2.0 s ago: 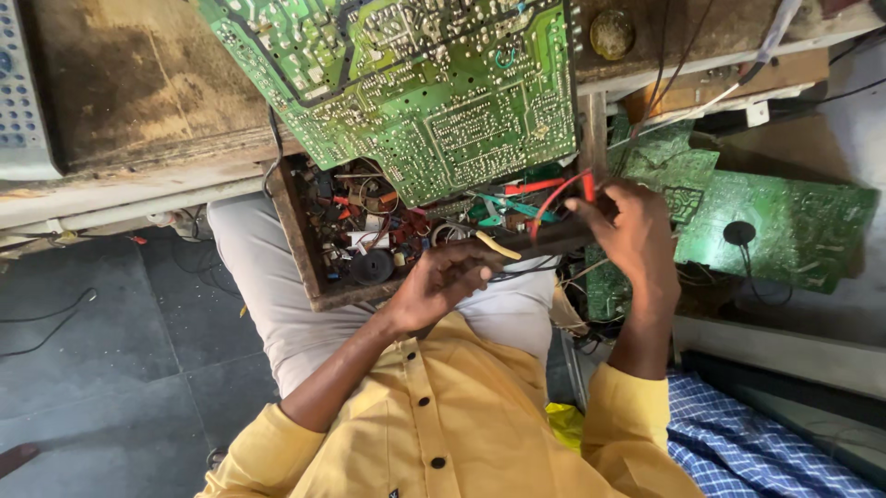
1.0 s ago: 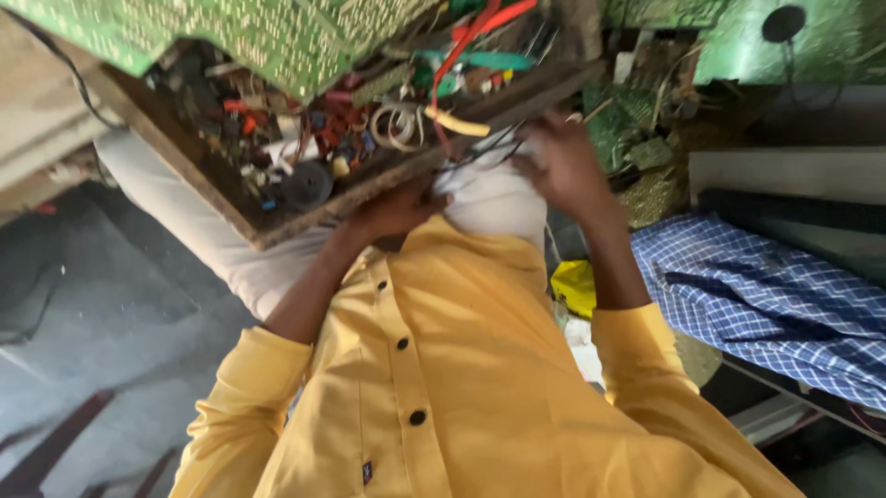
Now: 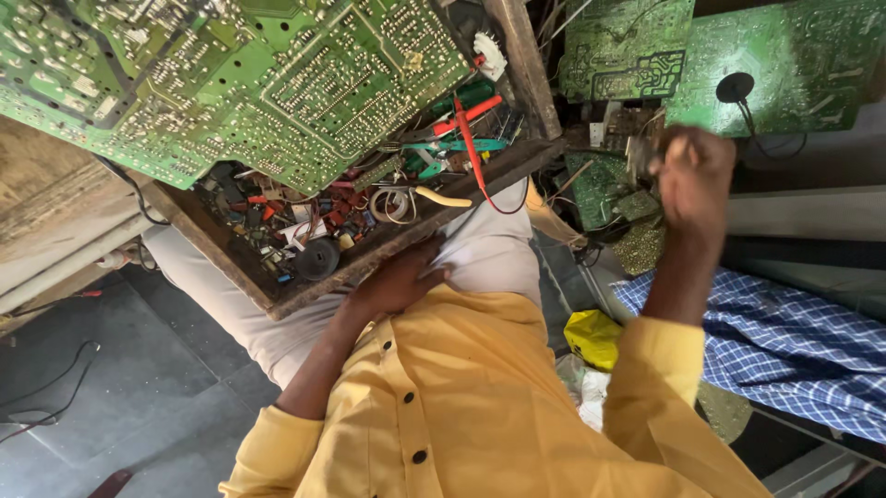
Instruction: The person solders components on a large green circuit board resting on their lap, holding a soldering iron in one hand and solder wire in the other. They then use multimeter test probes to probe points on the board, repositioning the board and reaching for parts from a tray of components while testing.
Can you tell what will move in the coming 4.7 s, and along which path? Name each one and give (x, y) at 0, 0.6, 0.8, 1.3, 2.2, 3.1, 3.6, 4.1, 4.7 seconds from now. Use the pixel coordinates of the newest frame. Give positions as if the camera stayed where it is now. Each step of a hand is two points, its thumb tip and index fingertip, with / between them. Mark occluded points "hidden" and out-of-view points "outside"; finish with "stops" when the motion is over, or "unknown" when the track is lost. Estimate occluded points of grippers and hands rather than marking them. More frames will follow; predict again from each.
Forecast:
red multimeter test probe: (468, 138) (468, 138) (468, 138) (468, 138) (490, 111) (471, 162) (522, 174) (556, 275) (291, 325)
black power plug with cord: (648, 155) (616, 21) (621, 11) (615, 8) outside hidden hidden (582, 12) (582, 12)
left hand: (453, 269)/(448, 235) (485, 272)/(495, 251) (501, 250)/(510, 231) (512, 215)/(517, 188) (514, 165)/(544, 127) (519, 198)/(517, 171) (560, 279)/(565, 249) (520, 413)/(511, 433) (289, 494)/(281, 442)
right hand: (672, 151)/(665, 160) (587, 32)/outside (630, 12)/outside (625, 14)/outside outside (617, 11)/(623, 14) (611, 213)/(607, 191) (502, 352)/(453, 309) outside

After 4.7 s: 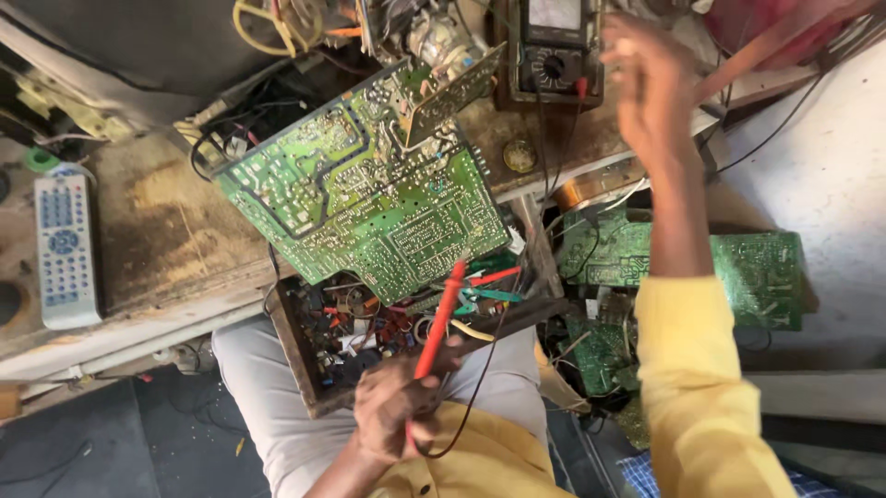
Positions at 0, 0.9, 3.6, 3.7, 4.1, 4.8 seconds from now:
red multimeter test probe: (442, 318) (394, 262) (425, 308) (416, 305) (388, 314) (215, 342)
left hand: (441, 406)/(431, 383) (374, 346)/(379, 310) (428, 368)/(423, 346) (423, 364)/(419, 347) (416, 366)/(405, 344) (224, 370)/(224, 318)
right hand: (617, 36)/(605, 7) (573, 51)/(544, 33) unknown

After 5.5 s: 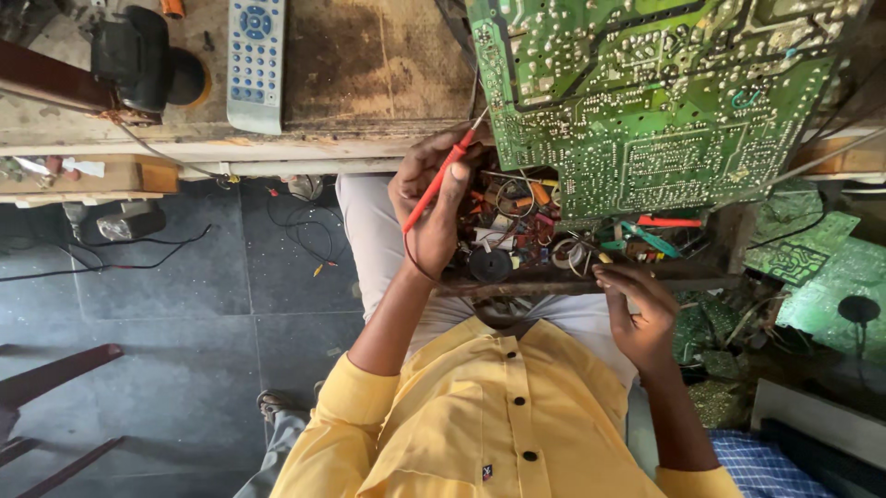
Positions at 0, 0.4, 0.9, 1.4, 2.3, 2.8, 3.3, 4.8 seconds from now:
red multimeter test probe: (443, 173) (442, 167) (448, 166) (449, 168) (452, 177) (448, 189) (449, 191) (667, 360)
left hand: (463, 166)/(454, 138) (461, 160)/(456, 131) (468, 159)/(457, 133) (464, 163)/(461, 134) (466, 172)/(462, 141) (464, 180)/(460, 147) (465, 184)/(459, 153) (640, 313)/(668, 294)
right hand: (609, 280)/(600, 271) (591, 274)/(579, 263) (589, 270)/(577, 260) (594, 273)/(581, 262) (597, 280)/(586, 270) (598, 288)/(589, 278) (600, 288)/(591, 279) (628, 335)/(654, 310)

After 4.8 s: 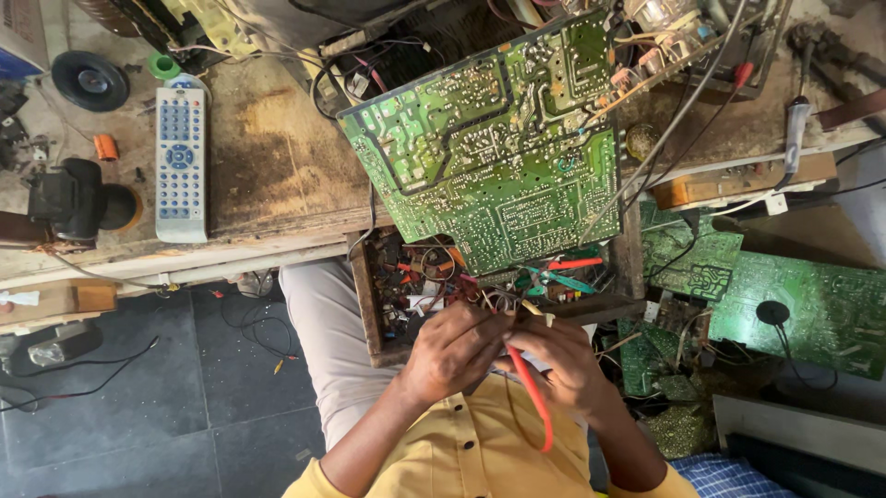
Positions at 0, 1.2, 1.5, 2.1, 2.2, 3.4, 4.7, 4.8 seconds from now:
red multimeter test probe: (526, 378) (757, 26) (752, 17) (830, 109) (859, 178) (666, 371) (621, 350) (621, 362)
left hand: (498, 340)/(505, 318) (513, 323)/(515, 318) (520, 310)/(527, 303) (504, 351)/(504, 343) (498, 350)/(498, 342) outside unknown
right hand: (501, 363)/(510, 336) (762, 55)/(749, 46) (752, 45)/(743, 29) (801, 97)/(808, 63) (839, 156)/(853, 103) (641, 352)/(657, 325) (600, 343)/(610, 317) (595, 356)/(608, 330)

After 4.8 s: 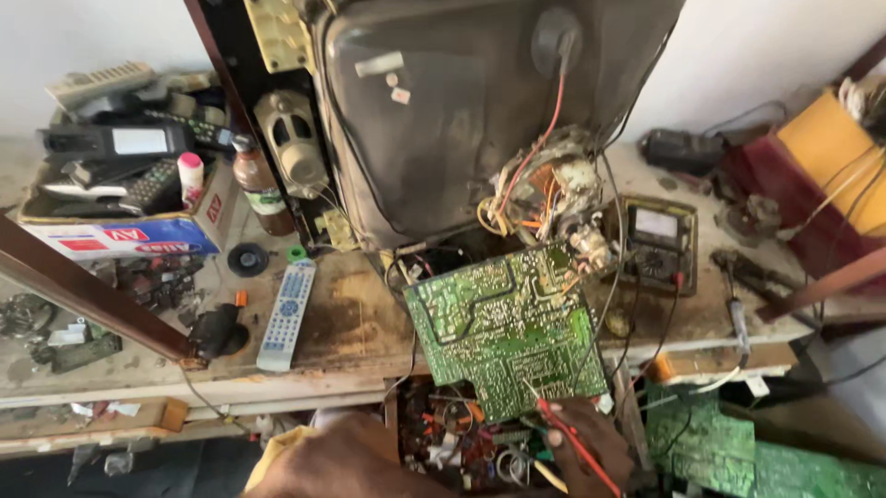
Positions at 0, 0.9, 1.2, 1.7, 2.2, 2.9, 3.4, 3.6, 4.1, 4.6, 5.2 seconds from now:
red multimeter test probe: (569, 436) (560, 442) (565, 428) (558, 361) (601, 351) (601, 339) (600, 338) (597, 338) (596, 337) (596, 338) (621, 368)
right hand: (552, 432)/(558, 411) (537, 431)/(539, 409) (546, 416)/(550, 398) (545, 353)/(553, 342) (580, 339)/(592, 329) (583, 326)/(589, 317) (583, 326)/(588, 316) (580, 326)/(586, 316) (581, 327)/(588, 314) (582, 329)/(588, 316) (606, 355)/(622, 349)

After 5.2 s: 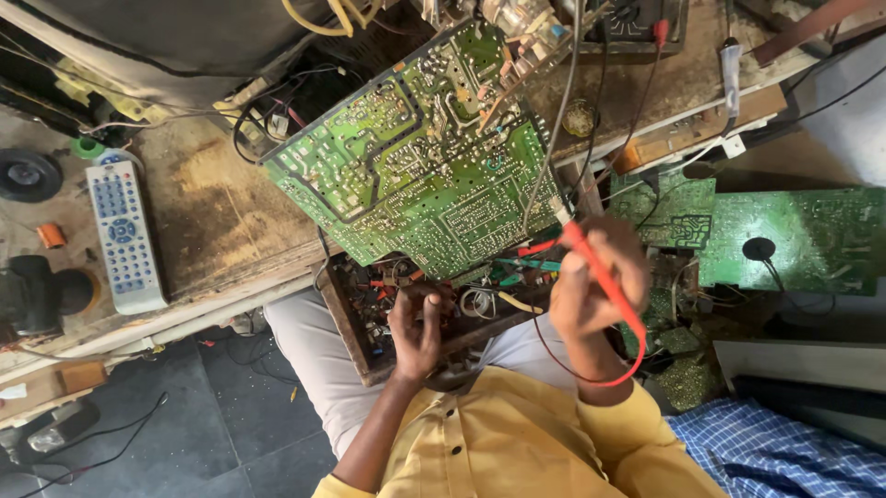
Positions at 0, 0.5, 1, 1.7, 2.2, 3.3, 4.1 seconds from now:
red multimeter test probe: (598, 270) (468, 242) (428, 196) (420, 182) (416, 177) (435, 199) (434, 200)
left hand: (432, 295)/(436, 295) (430, 292)/(435, 291) (416, 295)/(422, 293) (413, 301)/(420, 298) (411, 297)/(418, 295) stops
right hand: (576, 254)/(599, 238) (451, 228)/(457, 210) (419, 189)/(416, 167) (410, 175)/(409, 149) (408, 170)/(407, 144) (423, 196)/(428, 176) (423, 195)/(428, 176)

